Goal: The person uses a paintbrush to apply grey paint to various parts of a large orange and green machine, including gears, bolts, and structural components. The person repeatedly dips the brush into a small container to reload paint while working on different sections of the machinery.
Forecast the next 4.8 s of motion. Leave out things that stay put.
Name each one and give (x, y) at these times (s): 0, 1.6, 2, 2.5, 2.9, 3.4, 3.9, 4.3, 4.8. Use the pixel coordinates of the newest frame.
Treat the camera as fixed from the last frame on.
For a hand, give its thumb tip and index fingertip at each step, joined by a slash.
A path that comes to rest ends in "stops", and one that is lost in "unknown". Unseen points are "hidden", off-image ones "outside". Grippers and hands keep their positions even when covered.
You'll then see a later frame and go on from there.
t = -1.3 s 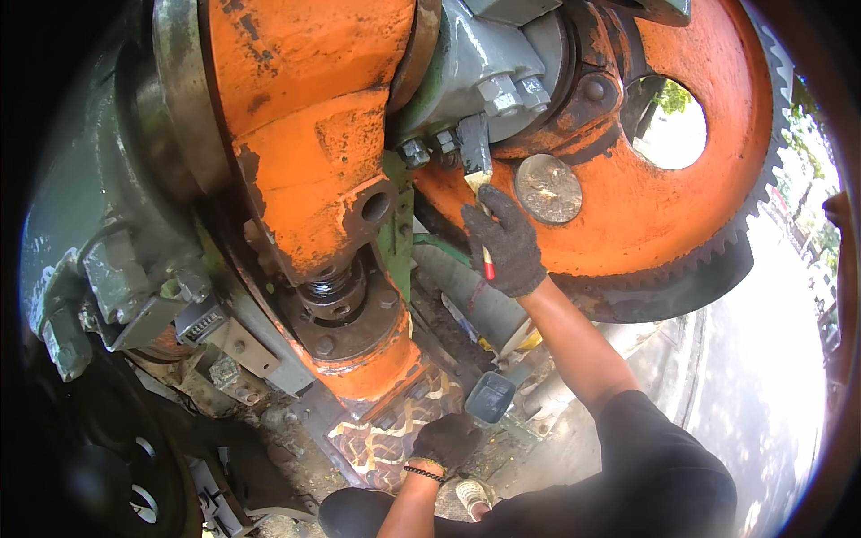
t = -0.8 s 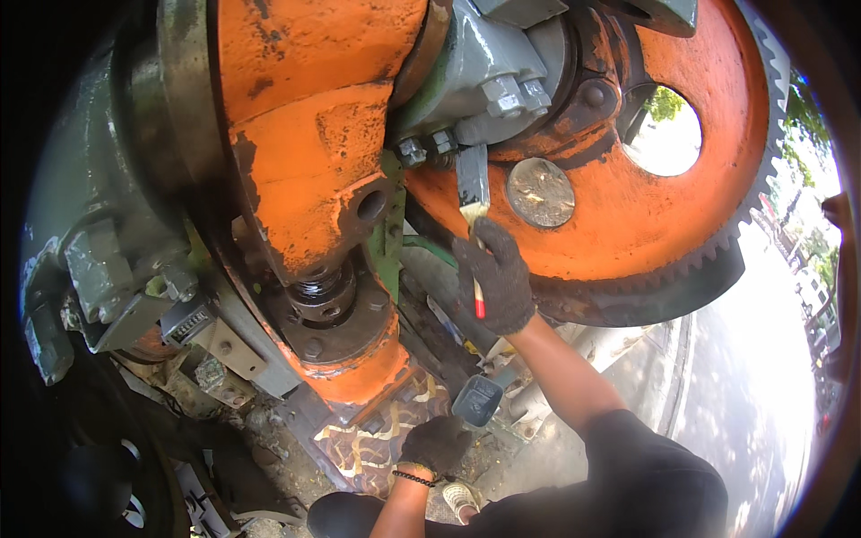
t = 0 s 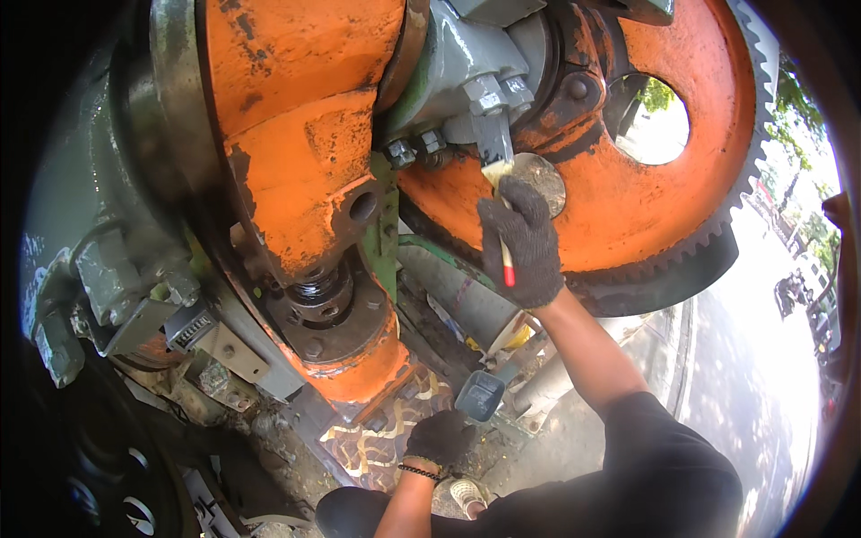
paintbrush with red-tipped handle: (499, 184) (506, 200) (566, 384) (576, 378) (578, 385) (570, 385) (569, 386) (569, 387) (574, 392)
left hand: (472, 425)/(462, 420) (487, 429)/(476, 425) (428, 438)/(417, 431) (451, 441)/(447, 428) (584, 137)/(584, 86) (540, 48)/(525, 27) (563, 89)/(542, 56) (539, 150)/(529, 117) (539, 185)/(514, 117)
right hand: (491, 230)/(484, 215) (509, 243)/(498, 227) (560, 400)/(563, 391) (579, 393)/(583, 382) (581, 392)/(581, 384) (575, 395)/(576, 385) (575, 394)/(574, 385) (576, 393)/(575, 385) (581, 400)/(579, 391)

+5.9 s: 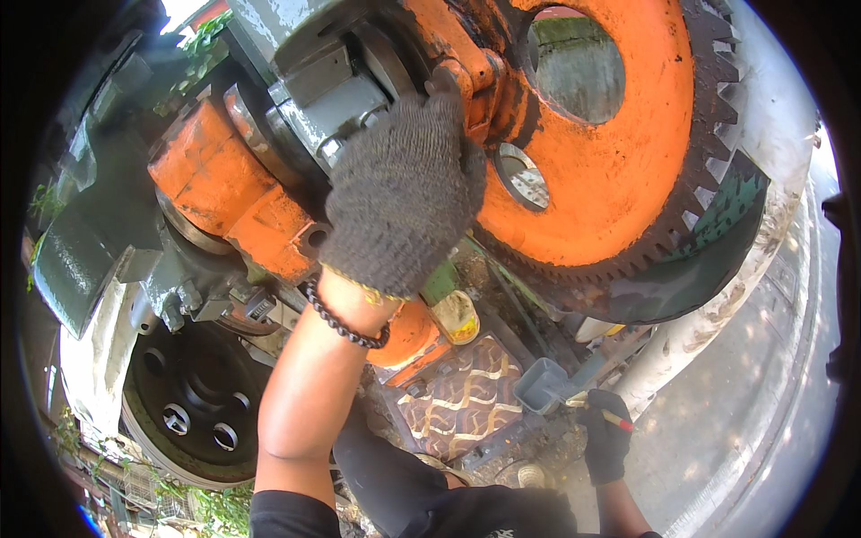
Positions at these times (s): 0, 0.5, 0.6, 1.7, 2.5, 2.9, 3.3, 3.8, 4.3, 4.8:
paintbrush with red-tipped handle: (583, 403) (566, 405) (567, 407) (569, 397) (563, 376) (570, 388) (570, 410) (558, 396) (558, 392) (546, 391)
left hand: (459, 153)/(448, 100) (397, 155)/(402, 127) (396, 168)/(380, 151) (473, 233)/(432, 224) (267, 452)/(267, 454) (93, 278)/(90, 267) (79, 229)/(79, 223) (78, 222)/(79, 217) (75, 227)/(76, 222) (76, 252)/(76, 246)
right hand: (591, 411)/(591, 399) (574, 414)/(576, 403) (575, 417)/(576, 406) (582, 408)/(582, 395) (558, 378)/(560, 366) (572, 385)/(573, 376) (583, 407)/(581, 403) (567, 394)/(569, 390) (567, 394)/(570, 387) (551, 395)/(555, 385)

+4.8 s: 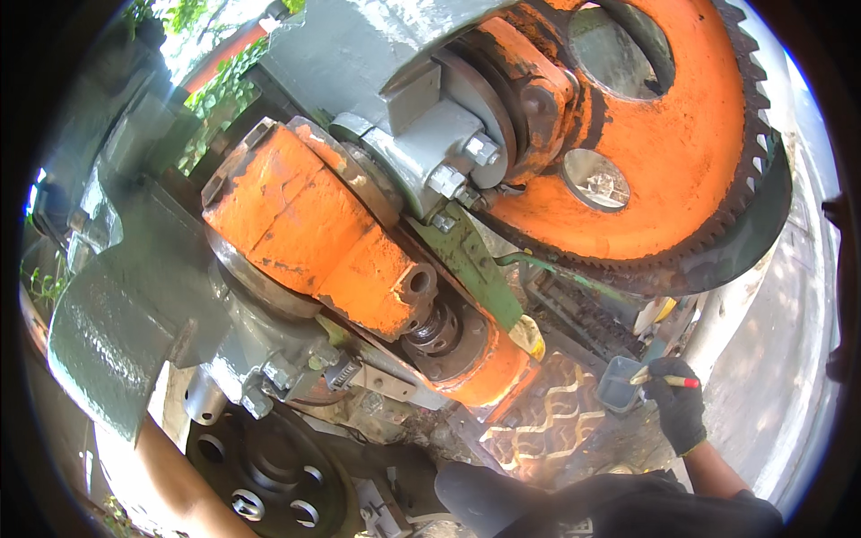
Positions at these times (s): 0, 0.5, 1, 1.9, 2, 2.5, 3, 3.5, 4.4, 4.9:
paintbrush with red-tipped handle: (648, 377) (644, 337) (540, 134) (640, 387) (637, 384) (625, 384) (638, 380) (648, 386) (638, 374) (617, 340)
left hand: (102, 341)/(102, 334) (307, 496)/(294, 484) (574, 434)/(571, 429) (591, 440)/(590, 445) (598, 447)/(594, 451) (596, 463)/(596, 463) (603, 459)/(600, 458) (608, 460)/(606, 461) (609, 457)/(611, 454) (608, 450)/(615, 446)
right hand: (655, 379)/(655, 369) (670, 358)/(654, 346) (576, 167)/(538, 147) (645, 394)/(640, 386) (639, 387)/(635, 382) (617, 386)/(620, 386) (645, 371)/(643, 374) (661, 380)/(652, 382) (650, 382)/(654, 374) (627, 348)/(625, 334)

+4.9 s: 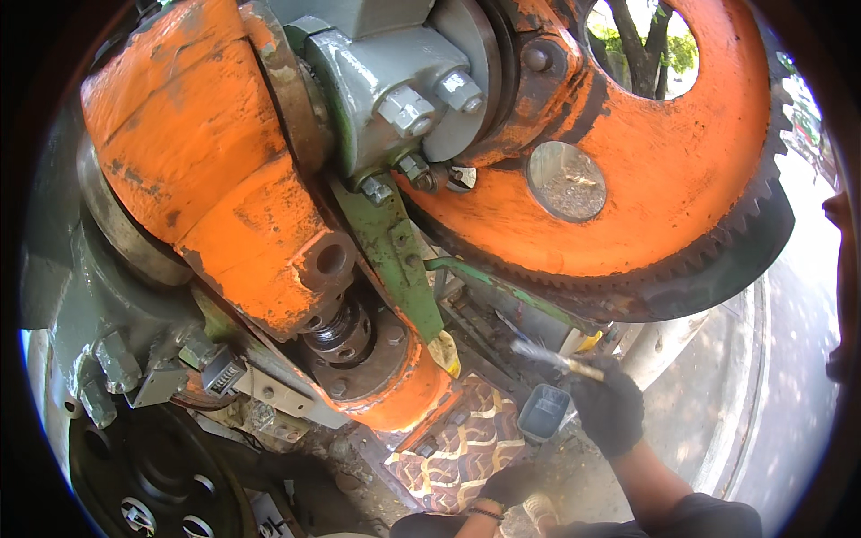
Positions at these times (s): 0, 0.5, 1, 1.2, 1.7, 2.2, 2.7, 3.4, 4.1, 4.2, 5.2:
paintbrush with red-tipped handle: (570, 366) (489, 190) (469, 196) (500, 191) (469, 213) (476, 207) (501, 225) (540, 256) (461, 200) (461, 194) (459, 184)
left hand: (535, 480)/(542, 476) (549, 493)/(544, 491) (555, 486)/(547, 484) (556, 483)/(546, 483) (552, 482)/(549, 478) (552, 481)/(552, 478) (556, 488)/(551, 482) (552, 486)/(545, 487) (551, 480)/(544, 479) (551, 478)/(544, 478) (545, 468)/(538, 462)
right hand: (584, 375)/(580, 359) (504, 246)/(494, 209) (489, 239)/(480, 211) (482, 241)/(472, 213) (503, 242)/(491, 214) (497, 244)/(485, 216) (488, 223)/(476, 205) (470, 235)/(467, 218) (491, 202)/(470, 189) (491, 196)/(470, 185) (488, 184)/(471, 172)

